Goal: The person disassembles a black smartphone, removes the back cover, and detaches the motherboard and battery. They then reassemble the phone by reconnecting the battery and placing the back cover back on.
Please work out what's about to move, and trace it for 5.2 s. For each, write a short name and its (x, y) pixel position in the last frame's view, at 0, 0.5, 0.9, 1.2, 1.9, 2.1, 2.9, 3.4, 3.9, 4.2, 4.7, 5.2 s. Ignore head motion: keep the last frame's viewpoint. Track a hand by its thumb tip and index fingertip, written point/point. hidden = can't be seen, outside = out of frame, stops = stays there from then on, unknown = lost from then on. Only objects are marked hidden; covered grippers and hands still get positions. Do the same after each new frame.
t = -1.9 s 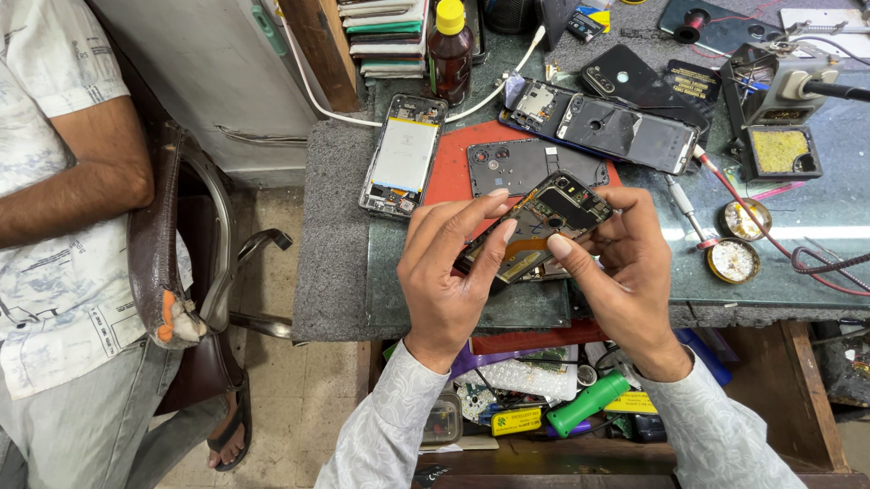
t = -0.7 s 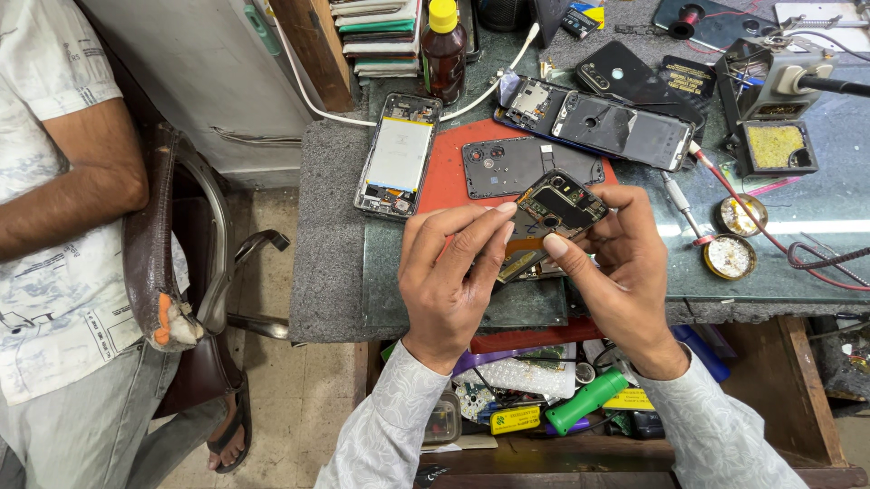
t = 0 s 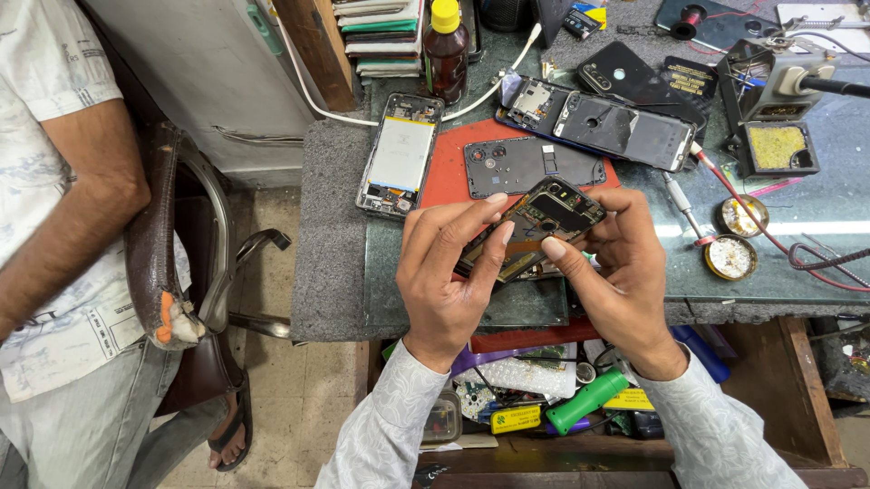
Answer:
left hand: (507, 225)/(497, 197) (502, 226)/(500, 205) (499, 226)/(497, 203) (503, 228)/(497, 208) (510, 232)/(495, 223) (510, 228)/(494, 220) (517, 234)/(504, 200) (515, 233)/(507, 198) (522, 230)/(509, 187) (516, 224)/(509, 185) (520, 233)/(507, 180) (502, 217)/(489, 172)
right hand: (551, 244)/(579, 203) (550, 245)/(578, 207) (551, 245)/(579, 204) (552, 243)/(579, 203) (550, 243)/(581, 204) (553, 243)/(583, 203) (556, 241)/(585, 201) (556, 241)/(580, 171) (568, 233)/(574, 170) (568, 232)/(573, 168) (570, 225)/(576, 165) (623, 192)/(631, 175)

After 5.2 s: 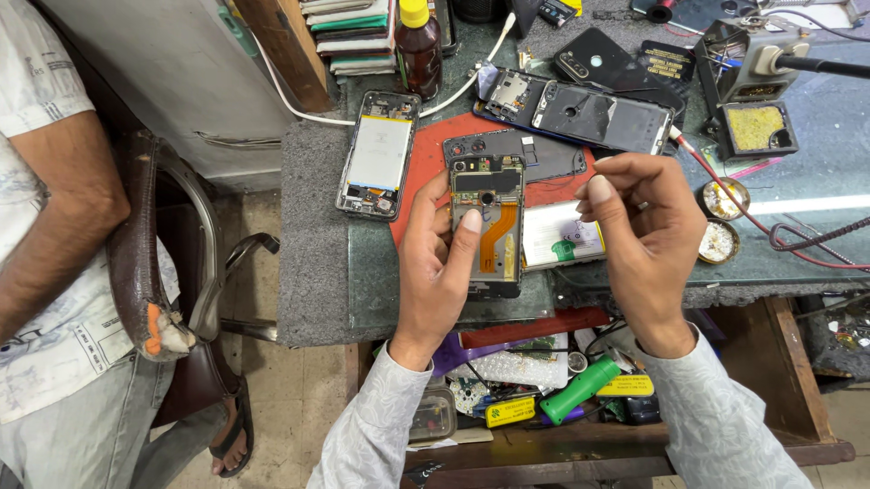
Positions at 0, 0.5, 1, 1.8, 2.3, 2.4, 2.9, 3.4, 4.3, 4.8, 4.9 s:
opened phone with orange flex cable: (487, 227) (483, 226) (501, 231) (527, 246) (519, 246) (509, 243) (469, 221) (378, 202) (394, 193) stops
cracked black back cover: (602, 120) (602, 120) (602, 120) (602, 120) (602, 120) (602, 120) (602, 120) (602, 120) (602, 120) (583, 109) (586, 110)
small fingerprint sensor with flex cable: hidden hidden hidden hidden hidden hidden hidden hidden (601, 52) (606, 70) (606, 70)
left hand: (475, 215)/(461, 169) (474, 216)/(459, 175) (494, 223)/(478, 176) (523, 256)/(510, 180) (510, 248)/(496, 179) (502, 238)/(485, 171) (457, 217)/(439, 170) (364, 212)/(332, 172) (380, 196)/(351, 156) stops
right hand: (596, 183)/(603, 166) (586, 188)/(590, 178) (531, 225)/(543, 207) (525, 240)/(526, 226) (555, 223)/(569, 212) (589, 180)/(610, 177) (610, 129)/(611, 115) (543, 132)/(541, 116) (610, 45)/(606, 23) (609, 168)/(599, 75) (611, 163)/(603, 70)

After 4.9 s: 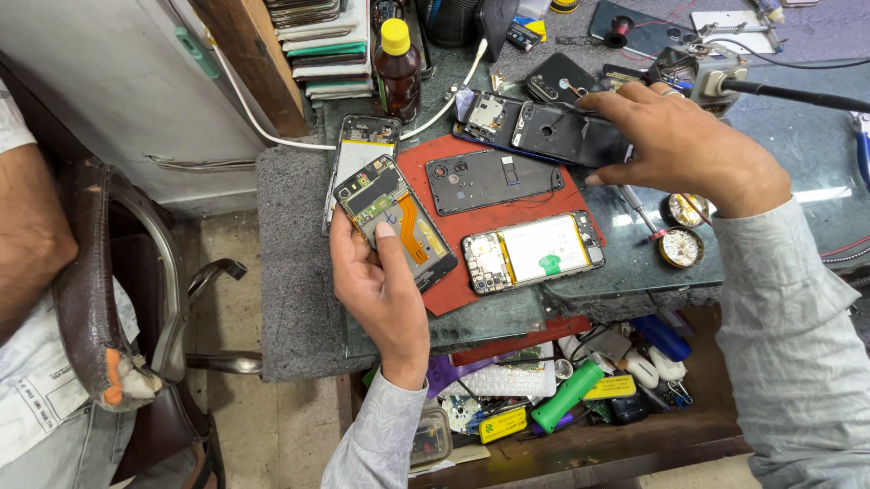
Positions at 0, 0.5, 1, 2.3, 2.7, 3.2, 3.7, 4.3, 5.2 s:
opened phone with orange flex cable: (396, 224) (403, 229) (403, 235) (410, 237) (409, 239) (411, 239) (347, 282) (167, 425) hidden
cracked black back cover: (574, 136) (620, 107) (584, 174) (472, 239) (487, 239) (488, 221) (525, 276) (509, 342) (533, 287)
left hand: (383, 227)/(353, 190) (388, 231)/(360, 191) (387, 236)/(359, 194) (392, 236)/(367, 194) (392, 238)/(374, 195) (391, 237)/(371, 195) (344, 300)/(294, 242) (153, 451)/(108, 422) outside
right hand: (595, 183)/(582, 97) (655, 176)/(598, 113) (662, 199)/(556, 151) (549, 264)/(525, 177) (553, 267)/(531, 188) (525, 266)/(535, 195) (525, 282)/(567, 217) (512, 302)/(557, 240) (516, 288)/(565, 216)

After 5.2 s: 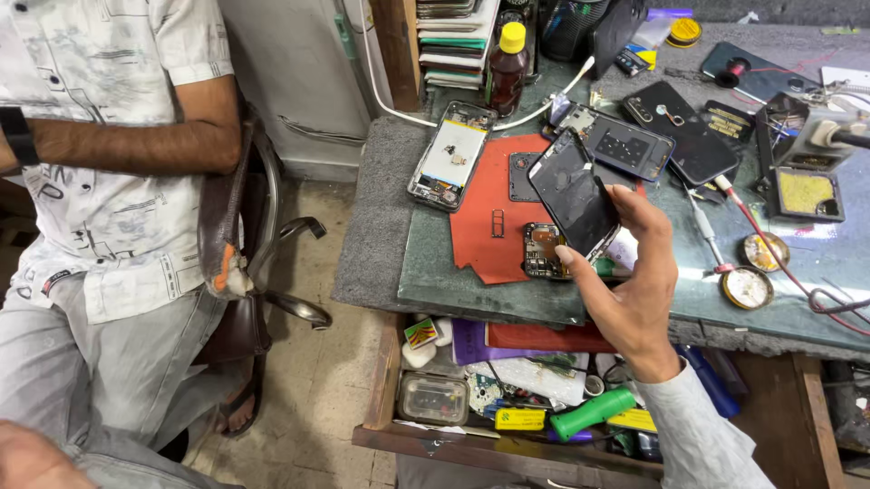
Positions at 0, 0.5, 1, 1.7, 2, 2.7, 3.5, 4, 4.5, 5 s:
cracked black back cover: (574, 196) (636, 149) (708, 39) (691, 29) outside (502, 204) (473, 255) (472, 257) (482, 249) (486, 250)
left hand: outside (145, 305)/(135, 306) (471, 344)/(475, 326) (462, 333)/(468, 314) (456, 304)/(457, 286) (356, 209)/(372, 175) (429, 256)/(431, 230) (452, 267)/(445, 244) (463, 261)/(451, 219) (463, 262)/(448, 232)
right hand: (564, 249)/(622, 190) (608, 211)/(674, 167) (683, 70)/(760, 5) (675, 64)/(743, 4) (669, 41)/outside (564, 214)/(481, 218) (504, 247)/(467, 252) (506, 246)/(467, 250) (517, 244)/(473, 233) (524, 246)/(489, 258)

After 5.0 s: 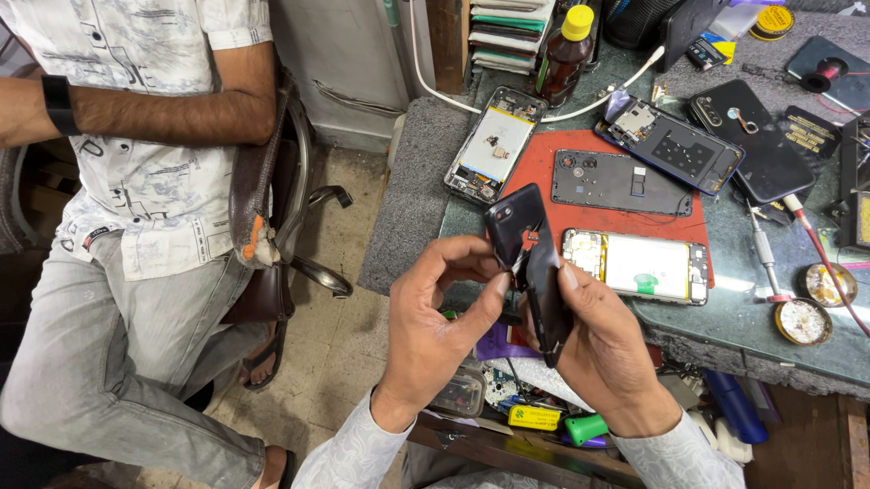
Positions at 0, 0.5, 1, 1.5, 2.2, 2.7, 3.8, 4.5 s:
cracked black back cover: (530, 272) (531, 276) (526, 295) (535, 320) (535, 342) (518, 337) (41, 449) (17, 448)
left hand: (506, 285)/(493, 251) (505, 283)/(496, 256) (473, 274)/(478, 257) (466, 281)/(479, 272) (479, 301)/(490, 308) (320, 297)/(327, 277) (314, 439)/(312, 451) (165, 441)/(177, 446)
right hand: (572, 270)/(531, 276) (570, 276)/(528, 283) (561, 286)/(509, 299) (540, 292)/(488, 322) (538, 295)/(529, 293) (530, 293)/(519, 290) (88, 409)/(105, 393) (70, 408)/(91, 394)

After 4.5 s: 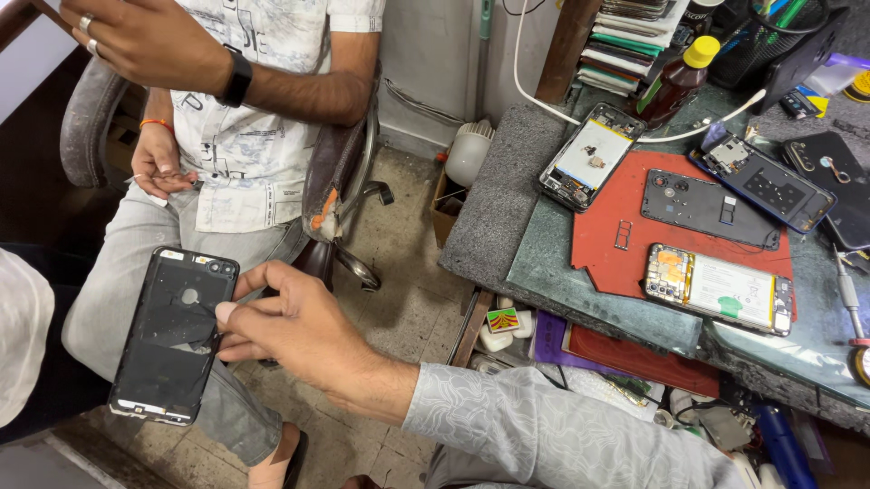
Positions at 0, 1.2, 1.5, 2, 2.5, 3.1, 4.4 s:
black SIM tray: (623, 235) (623, 235) (623, 235) (623, 235) (633, 231) hidden outside
left hand: (235, 380)/(243, 388) (366, 358)/(364, 365) (403, 350)/(405, 352) (536, 238)/(547, 218) (704, 236)/(708, 207) outside (740, 297)/(749, 224)
right hand: (226, 308)/(233, 303) (385, 370)/(381, 369) (629, 329)/(623, 314) (830, 337)/(843, 329) (860, 336)/outside outside outside

